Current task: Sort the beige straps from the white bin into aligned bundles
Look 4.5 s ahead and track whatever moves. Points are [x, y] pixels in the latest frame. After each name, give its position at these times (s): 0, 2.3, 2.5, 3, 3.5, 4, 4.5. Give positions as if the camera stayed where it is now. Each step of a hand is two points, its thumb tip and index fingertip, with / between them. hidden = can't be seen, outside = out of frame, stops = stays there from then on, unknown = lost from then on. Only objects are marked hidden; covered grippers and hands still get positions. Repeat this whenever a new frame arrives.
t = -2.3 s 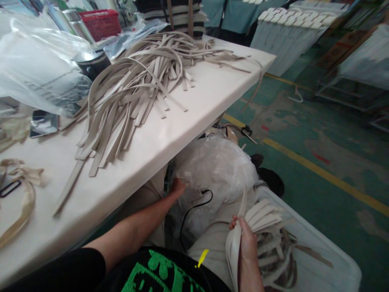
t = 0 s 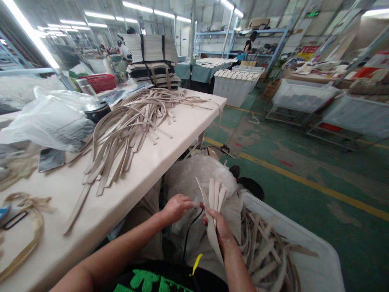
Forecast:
bundle of beige straps: [215, 209] [217, 232] [214, 229] [212, 230] [208, 229] [205, 229] [207, 225]
single beige strap: [204, 199] [195, 228] [192, 227] [193, 225] [194, 223] [191, 223] [193, 221]
small clear plastic sleeve: [196, 204] [183, 197] [180, 197] stops
left hand: [189, 207]/[193, 210] [183, 191]/[183, 197] [183, 193]/[183, 198] stops
right hand: [209, 207]/[202, 206] [205, 250]/[208, 268] [203, 247]/[205, 264] [203, 247]/[207, 262] [201, 243]/[205, 257] [199, 242]/[201, 247] [200, 241]/[203, 252]

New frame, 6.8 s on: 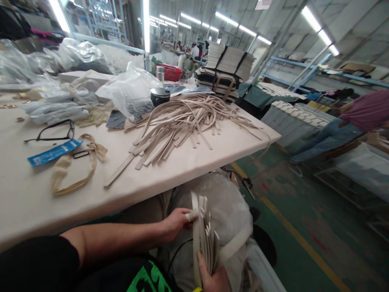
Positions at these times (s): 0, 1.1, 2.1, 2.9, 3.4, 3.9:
bundle of beige straps: hidden [227, 234] outside [246, 248] [241, 256] outside
single beige strap: [196, 227] [199, 237] [196, 243] [199, 255] [212, 262] [232, 281]
small clear plastic sleeve: [194, 204] [197, 221] [206, 195] [221, 226] hidden hidden
left hand: [202, 221]/[201, 226] [204, 237]/[199, 242] [206, 220]/[205, 217] [226, 254]/[229, 234] [218, 275]/[215, 277] [206, 278]/[202, 281]

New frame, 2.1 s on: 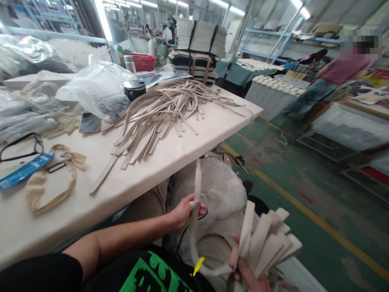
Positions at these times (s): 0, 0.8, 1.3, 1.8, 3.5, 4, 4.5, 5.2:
bundle of beige straps: [264, 245] [238, 216] [235, 224] [296, 262] hidden hidden [280, 288] [215, 202]
single beige strap: [194, 223] [197, 232] [211, 235] [231, 246] hidden hidden hidden hidden
small clear plastic sleeve: [198, 178] [213, 202] hidden hidden hidden hidden hidden hidden
small clear plastic sleeve: hidden hidden hidden hidden hidden [186, 205] [196, 213] [193, 201]
left hand: [201, 201]/[201, 199] [219, 225]/[222, 208] [217, 244]/[215, 246] [208, 249]/[206, 253] [184, 204]/[182, 203] [189, 204]/[188, 207] [196, 211]/[194, 219] [205, 221]/[199, 227]
right hand: [239, 254]/[237, 238] [220, 221]/[215, 228] [217, 231]/[215, 227] [259, 256]/[256, 249] unknown

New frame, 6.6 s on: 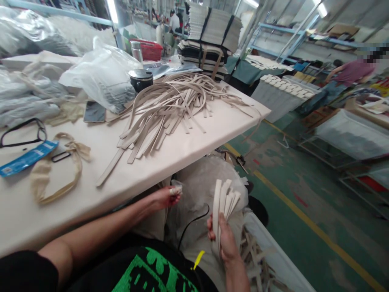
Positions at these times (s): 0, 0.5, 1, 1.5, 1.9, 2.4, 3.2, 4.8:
bundle of beige straps: [224, 207] [213, 226] [205, 217] [202, 212] [205, 209] [205, 209] [204, 215] [222, 210]
single beige strap: [216, 204] [196, 214] [191, 210] [189, 210] [190, 208] [193, 214] [191, 211] [194, 213]
small clear plastic sleeve: [176, 187] [184, 187] [181, 184] [185, 195] [185, 194] [187, 201] [185, 195] [190, 206]
left hand: [182, 189]/[180, 195] [186, 184]/[187, 190] [186, 185]/[185, 190] [192, 210]/[188, 216] [193, 210]/[189, 216] [192, 205]/[189, 210] [192, 203]/[189, 207] [197, 212]/[195, 220]
right hand: [221, 215]/[211, 218] [199, 235]/[197, 250] [194, 229]/[194, 244] [193, 223]/[191, 236] [195, 223]/[196, 232] [197, 219]/[196, 218] [196, 222]/[195, 225] [204, 215]/[202, 213]

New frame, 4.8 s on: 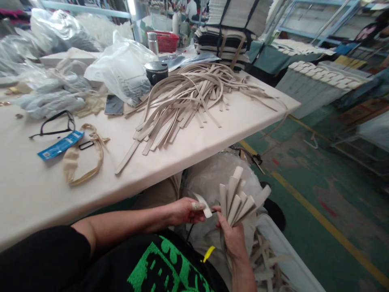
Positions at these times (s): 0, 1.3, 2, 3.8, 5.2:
bundle of beige straps: [235, 208] [268, 236] [250, 218] outside hidden
single beige strap: [205, 208] [208, 211] [219, 217] hidden hidden
small clear plastic sleeve: [201, 201] [217, 179] [233, 199] hidden hidden
left hand: [209, 208]/[206, 216] [222, 191]/[222, 188] [231, 214]/[228, 223] [209, 209]/[217, 204] [199, 191]/[199, 194]
right hand: [216, 212]/[213, 210] [247, 235]/[238, 236] [236, 218]/[230, 218] outside unknown

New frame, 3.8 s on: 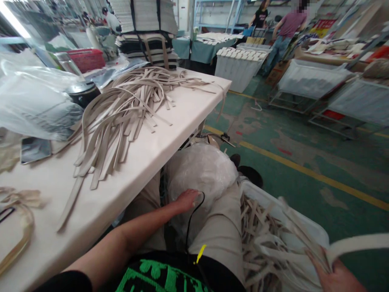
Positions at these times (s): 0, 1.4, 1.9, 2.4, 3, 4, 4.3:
bundle of beige straps: [310, 243] outside outside [306, 245] [199, 199] [216, 185] [216, 183]
small clear plastic sleeve: hidden hidden hidden [181, 194] [182, 208] [189, 225] [191, 220]
left hand: [195, 204]/[201, 195] [181, 192]/[183, 195] [181, 190]/[183, 193] [182, 192]/[183, 195] [180, 212]/[185, 213] [187, 236]/[191, 232] [187, 239]/[187, 242]
right hand: [310, 253]/[314, 261] outside unknown

